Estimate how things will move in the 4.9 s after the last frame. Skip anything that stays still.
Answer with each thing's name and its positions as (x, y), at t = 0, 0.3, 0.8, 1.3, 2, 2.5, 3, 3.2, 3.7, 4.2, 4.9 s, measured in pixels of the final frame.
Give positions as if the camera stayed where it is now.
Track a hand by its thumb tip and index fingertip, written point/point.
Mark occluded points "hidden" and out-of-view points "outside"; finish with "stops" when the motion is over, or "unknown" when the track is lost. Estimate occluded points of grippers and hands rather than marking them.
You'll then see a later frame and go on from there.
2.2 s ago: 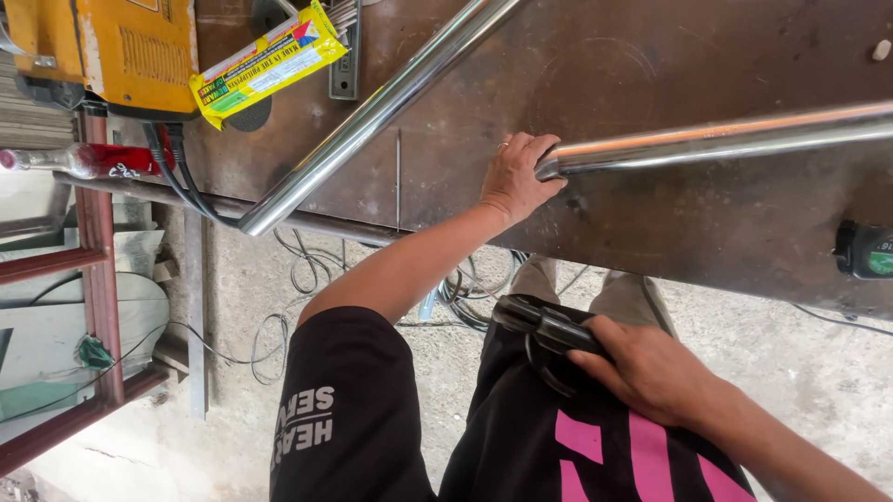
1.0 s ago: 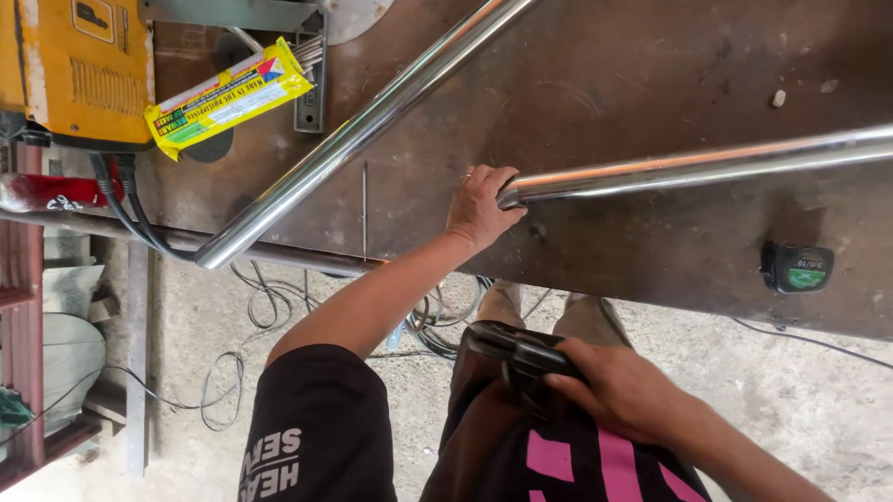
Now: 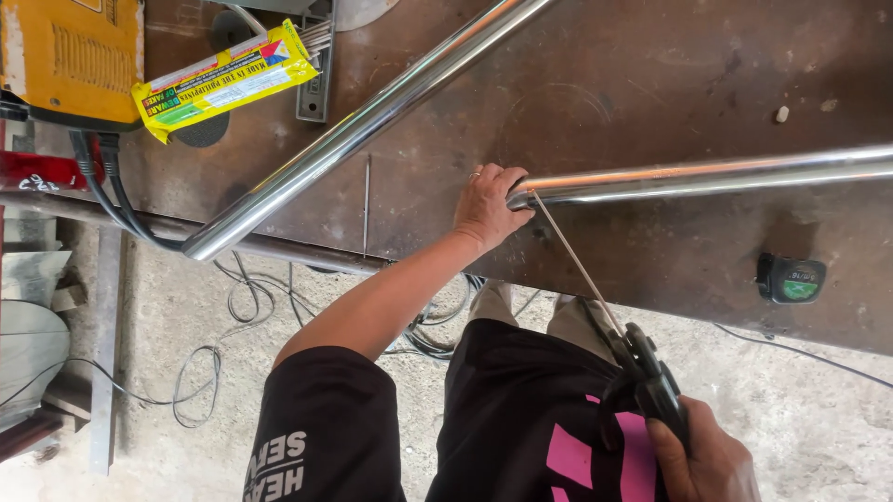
black electrode holder with welding rod: (653, 383) (651, 379) (649, 376) (655, 379) (741, 257) (711, 247) stops
stainless steel elbow fitting: (518, 197) (518, 196) (518, 197) (517, 197) (513, 187) (512, 186) (507, 194) (506, 194) (508, 185) (497, 184) (497, 189)
metal welding ground clamp: hidden hidden hidden hidden hidden (392, 259) (382, 263) (384, 263) (470, 297) (488, 271) (495, 272)
right hand: (655, 425)/(659, 410) (655, 419)/(658, 407) (653, 416)/(654, 407) (658, 419)/(658, 408) (699, 278)/(741, 282) (537, 307)/(553, 294) (396, 330)/(413, 315) (383, 342)/(393, 327) (450, 346)/(464, 330) (468, 316)/(473, 307) (482, 318)/(468, 307)

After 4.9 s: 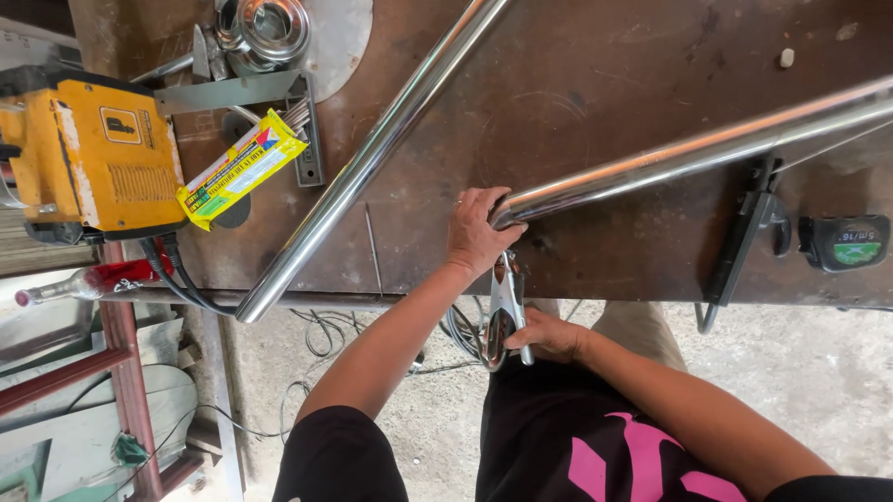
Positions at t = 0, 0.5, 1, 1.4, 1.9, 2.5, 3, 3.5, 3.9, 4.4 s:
left hand: (519, 232)/(508, 191) (517, 235)/(506, 194) (518, 235)/(507, 193) (519, 236)/(507, 196) (521, 237)/(509, 198) (525, 240)/(512, 201) (521, 241)/(511, 205) stops
right hand: (503, 349)/(490, 338) (511, 343)/(488, 339) (519, 342)/(500, 339) (514, 348)/(495, 344) (506, 344)/(485, 330) (539, 336)/(543, 318) (533, 239)/(513, 208) (523, 237)/(514, 205) stops

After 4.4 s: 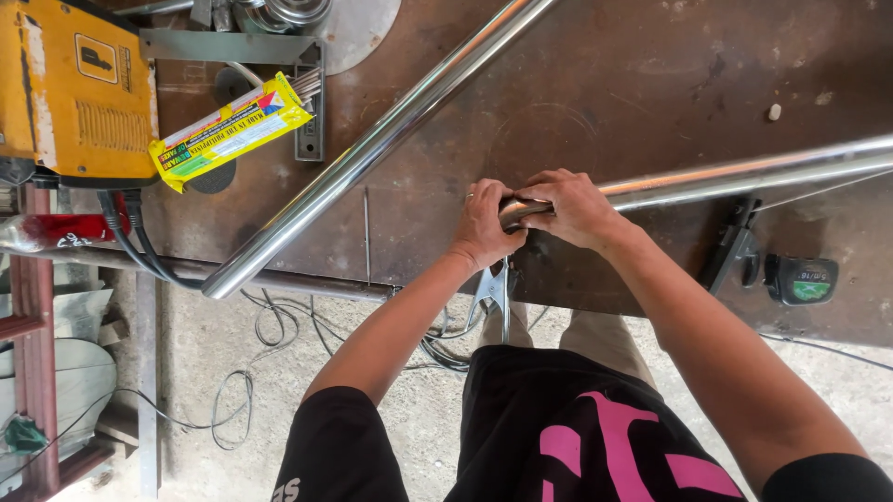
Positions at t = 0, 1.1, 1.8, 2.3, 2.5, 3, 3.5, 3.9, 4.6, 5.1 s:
black electrode holder with welding rod: (734, 245) (734, 245) (734, 245) (734, 245) (734, 245) (734, 245) (734, 245) (734, 245) (735, 264) (743, 368)
right hand: (523, 226)/(516, 198) (523, 222)/(523, 195) (523, 229)/(526, 192) (517, 222)/(522, 196) (519, 222)/(521, 198) (520, 221)/(523, 196) (523, 226)/(522, 196) (519, 217)/(521, 196) (694, 284)/(737, 286) (712, 399)/(737, 379)

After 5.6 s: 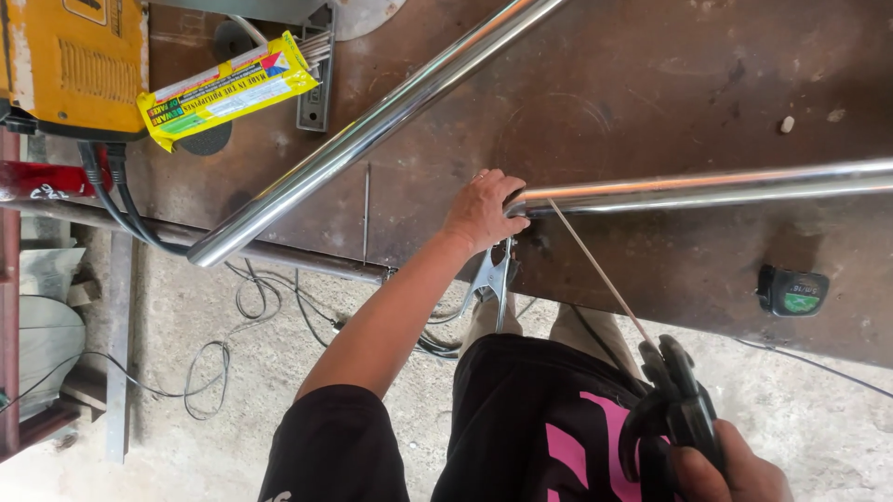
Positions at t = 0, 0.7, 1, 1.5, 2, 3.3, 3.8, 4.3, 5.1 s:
black electrode holder with welding rod: (684, 404) (652, 385) (650, 385) (648, 384) (647, 383) (501, 355) (504, 353) (575, 395) (653, 390)
right hand: (687, 443)/(669, 445) (656, 434)/(643, 422) (654, 432)/(641, 422) (654, 430)/(639, 419) (654, 429)/(638, 419) (518, 379)/(537, 380) (520, 374)/(538, 374) (604, 430)/(603, 436) (658, 432)/(644, 430)

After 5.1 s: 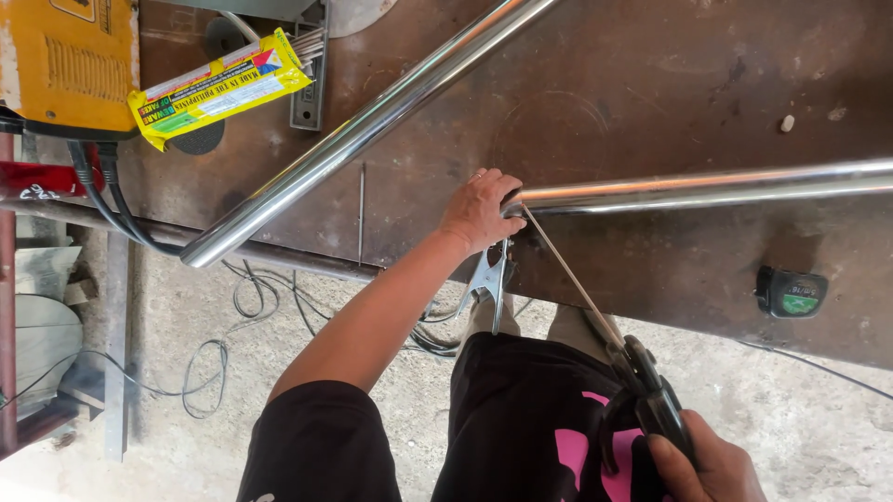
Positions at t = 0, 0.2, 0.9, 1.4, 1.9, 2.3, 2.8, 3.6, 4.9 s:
black electrode holder with welding rod: (653, 397) (649, 392) (647, 394) (659, 395) (669, 404) (839, 327) (878, 281) (876, 303) (876, 303)
long stainless steel tube: (717, 188) (717, 188) (717, 188) (717, 188) (717, 188) (717, 188) (717, 188) (726, 171) (710, 180)
stainless steel elbow fitting: (511, 204) (510, 204) (511, 204) (512, 205) (508, 205) (500, 201) (492, 192) (471, 180) (464, 188)
left hand: (516, 219)/(516, 189) (516, 220)/(515, 189) (520, 199)/(524, 184) (513, 220)/(513, 198) (514, 222)/(512, 194) (506, 223)/(507, 189) (500, 214)/(499, 179) (480, 205)/(479, 167) (435, 199)/(431, 201)
right hand: (658, 440)/(643, 437) (655, 436)/(639, 433) (652, 437)/(637, 436) (662, 445)/(650, 442) (672, 449)/(660, 443) (779, 369)/(800, 356) (817, 293)/(842, 305) (624, 198)/(628, 151) (628, 202)/(632, 158)

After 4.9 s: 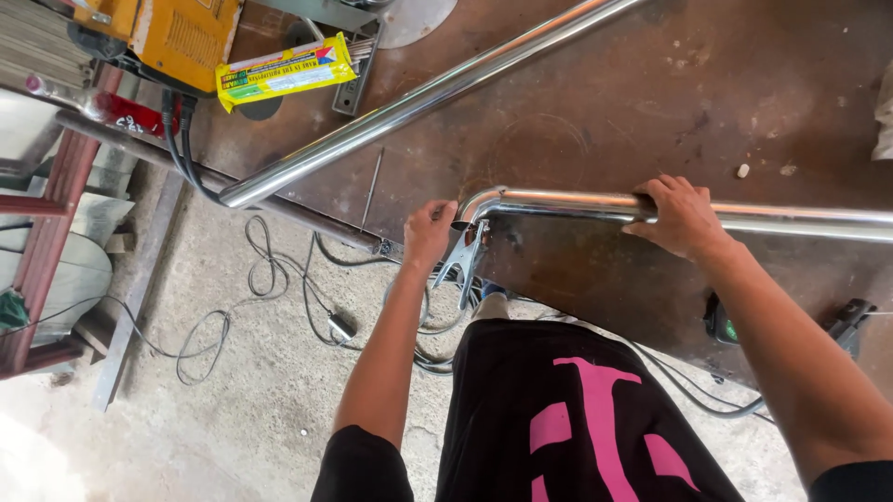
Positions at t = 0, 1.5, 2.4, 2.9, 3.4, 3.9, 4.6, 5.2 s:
long stainless steel tube: (705, 215) (688, 197) (704, 211) (707, 211) (705, 223) stops
stainless steel elbow fitting: (481, 204) (484, 203) (484, 208) (483, 203) (488, 217) (486, 215) (503, 218) (502, 210)
metal welding ground clamp: (462, 259) (411, 296) (416, 276) stops
left hand: (455, 206)/(450, 210) (426, 330)/(415, 331) (471, 254)/(438, 212) (504, 218)/(471, 195) (499, 202)/(473, 207) (486, 193)/(476, 190) (504, 174)/(490, 200) (521, 223)/(498, 196)
right hand: (630, 232)/(637, 193) (640, 228)/(651, 185) (644, 231)/(648, 191) (644, 241)/(652, 190) (647, 221)/(650, 198) (566, 240)/(567, 201) (546, 235)/(549, 203) (548, 239)/(553, 206)

